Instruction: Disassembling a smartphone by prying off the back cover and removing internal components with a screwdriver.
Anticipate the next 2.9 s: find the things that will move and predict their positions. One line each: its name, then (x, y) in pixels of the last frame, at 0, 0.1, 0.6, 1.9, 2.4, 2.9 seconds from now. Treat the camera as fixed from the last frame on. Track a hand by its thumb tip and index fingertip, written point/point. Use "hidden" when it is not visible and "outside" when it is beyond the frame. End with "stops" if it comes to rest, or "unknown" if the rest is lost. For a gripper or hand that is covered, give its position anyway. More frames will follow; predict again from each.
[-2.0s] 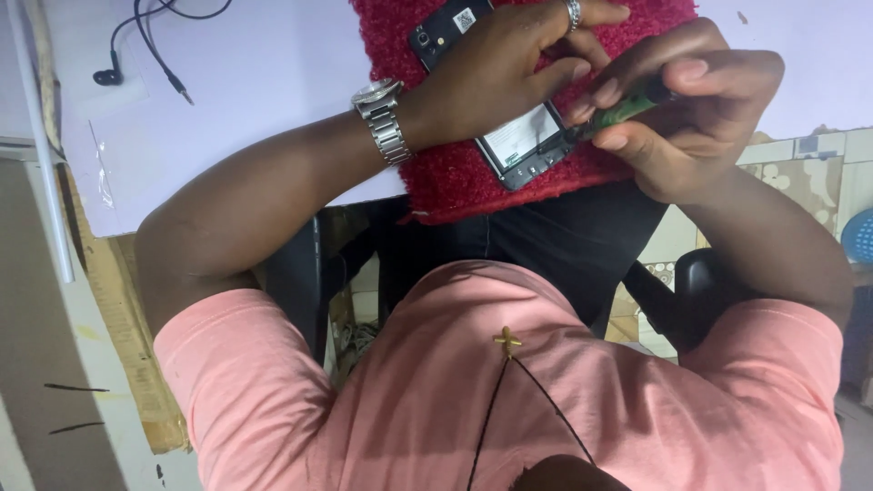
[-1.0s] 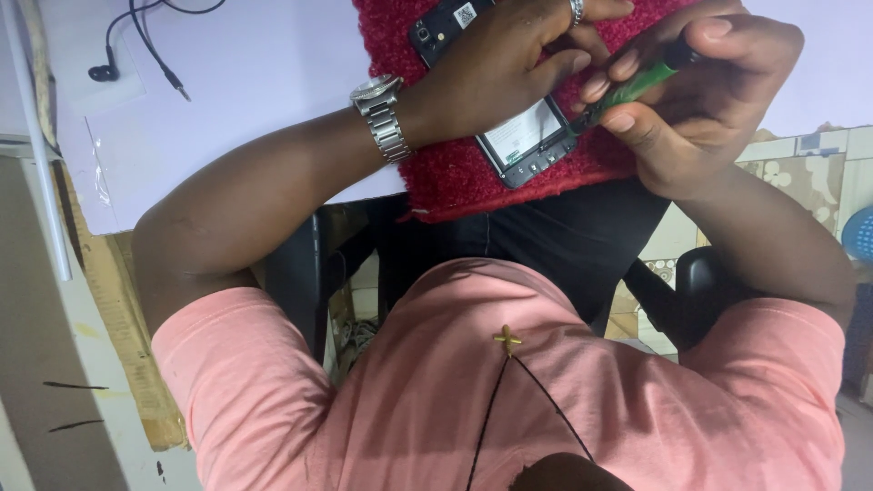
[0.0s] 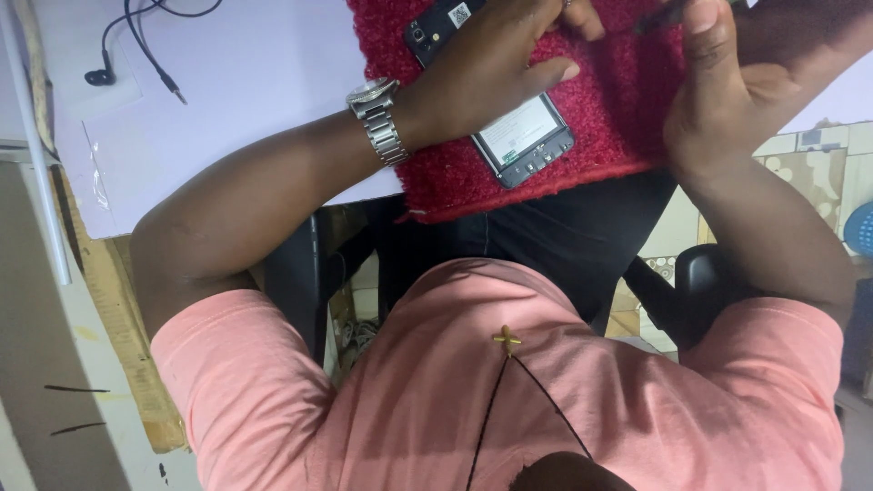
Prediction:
green and black screwdriver: (678, 14) (677, 17) (694, 71) (530, 171) (544, 156) (529, 181)
left hand: (575, 64)/(588, 36) (582, 69)/(578, 51) (572, 56)/(575, 64) (578, 61)/(576, 55) (580, 57)/(598, 37) (574, 41)/(613, 20)
right hand: (708, 10)/outside (703, 17)/outside (683, 78)/(818, 32) (560, 217)/(538, 172) (563, 172)/(576, 162) (551, 214)/(552, 188)

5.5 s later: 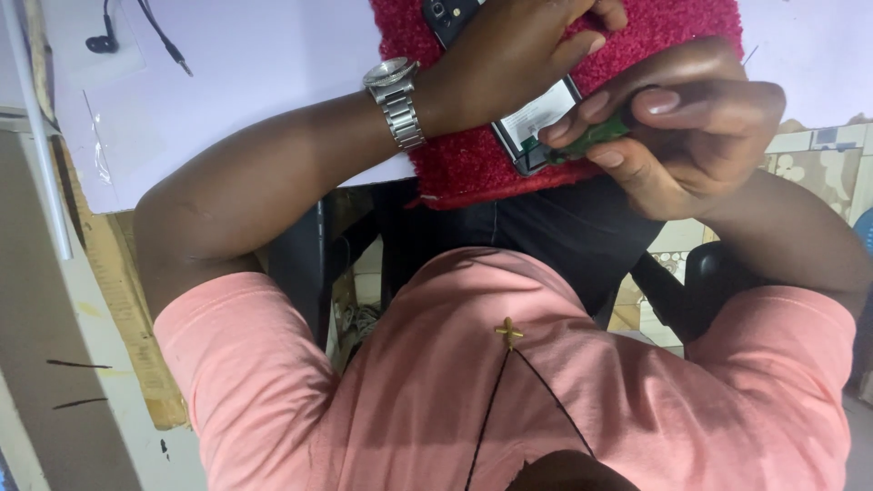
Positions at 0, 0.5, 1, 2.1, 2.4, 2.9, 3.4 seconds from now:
green and black screwdriver: (597, 136) (589, 148) (570, 176) (601, 174) (593, 162) (585, 161) (623, 113)
right hand: (608, 138)/(653, 97) (577, 181)/(621, 128) (607, 196)/(590, 192) (591, 205)/(621, 196) (588, 207)/(634, 165) (593, 199)/(624, 154) (601, 142)/(676, 78)

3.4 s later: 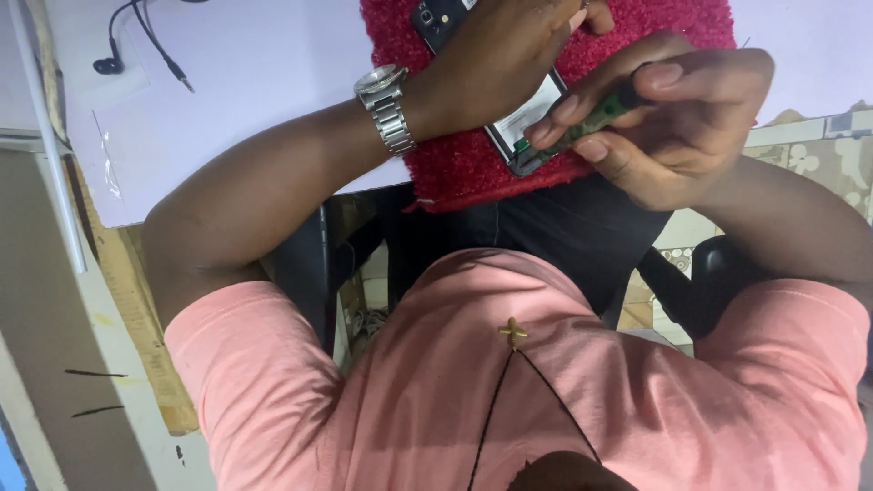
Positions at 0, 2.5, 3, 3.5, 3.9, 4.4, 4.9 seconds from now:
green and black screwdriver: (600, 113) (604, 116) (606, 156) (588, 153) (579, 160) (589, 163) (578, 179)
right hand: (584, 142)/(646, 77) (588, 134)/(651, 80) (581, 190)/(629, 161) (615, 172)/(606, 159) (612, 186)/(607, 181) (607, 190)/(596, 187) (601, 227)/(595, 208)

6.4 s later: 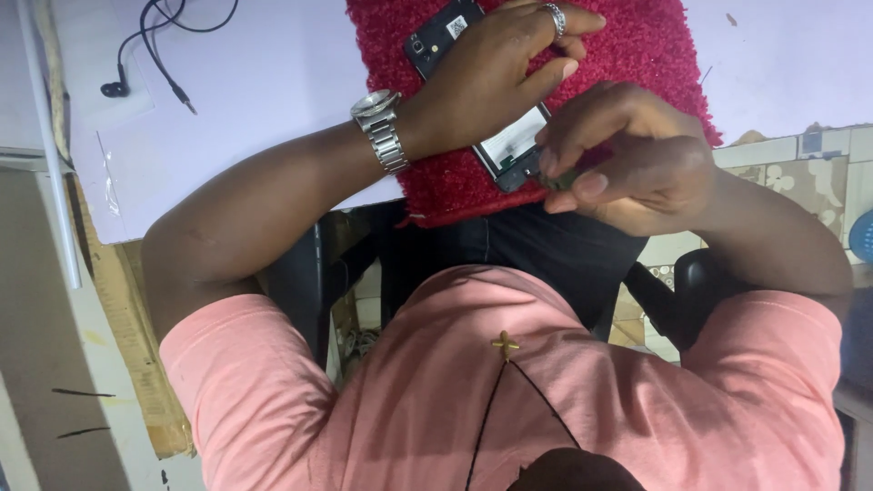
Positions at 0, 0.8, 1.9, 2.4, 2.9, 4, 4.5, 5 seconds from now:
green and black screwdriver: (559, 179) (556, 198) (581, 145) (574, 145) (579, 142) (592, 136) (583, 143) (576, 159)
left hand: (569, 58)/(591, 33) (572, 58)/(584, 54) (573, 62)/(598, 29) (572, 65)/(598, 32) (572, 66)/(599, 31) (576, 67)/(595, 32) (572, 67)/(570, 65) unknown
right hand: (555, 203)/(574, 186) (563, 218)/(555, 226) (598, 152)/(608, 126) (592, 148)/(606, 115) (593, 149)/(607, 116) (596, 153)/(647, 102) (573, 180)/(551, 138) (568, 165)/(548, 149)

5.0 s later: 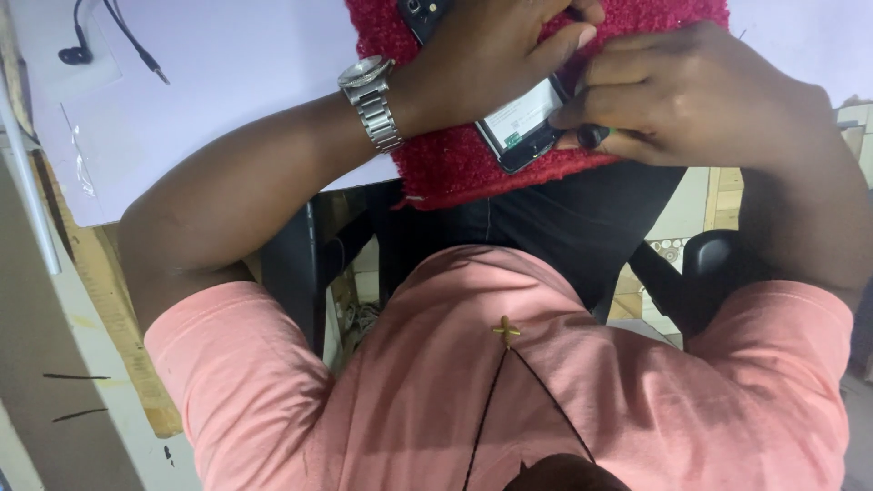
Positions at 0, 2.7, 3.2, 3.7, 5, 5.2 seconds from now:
green and black screwdriver: (588, 135) (613, 90) (575, 123) (546, 148) hidden hidden
small black plastic cover strip: (531, 147) (532, 138) (514, 141) (507, 134) (575, 29) (575, 29)
right hand: (580, 142)/(557, 123) (578, 117)/(576, 103) (555, 135)/(523, 99) (542, 128)/(543, 124) unknown

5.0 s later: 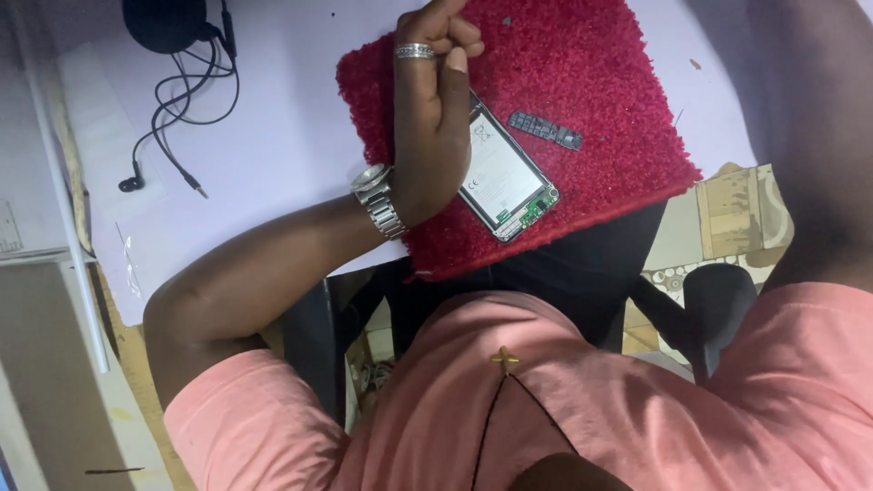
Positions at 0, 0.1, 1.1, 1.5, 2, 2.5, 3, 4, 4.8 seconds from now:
green and black screwdriver: hidden hidden hidden hidden hidden (757, 137) (654, 188) (649, 207) (545, 224)
dark phone back cover: hidden hidden (521, 37) (529, 50) (528, 70) (527, 90) stops
left hand: (457, 53)/(465, 4) (449, 46)/(457, 12) (428, 38)/(429, 8) (428, 42)/(434, 27) (519, 103)/(510, 70) (543, 267)/(557, 259) (543, 252)/(544, 242) (539, 264)/(546, 234) (534, 256)/(554, 241)

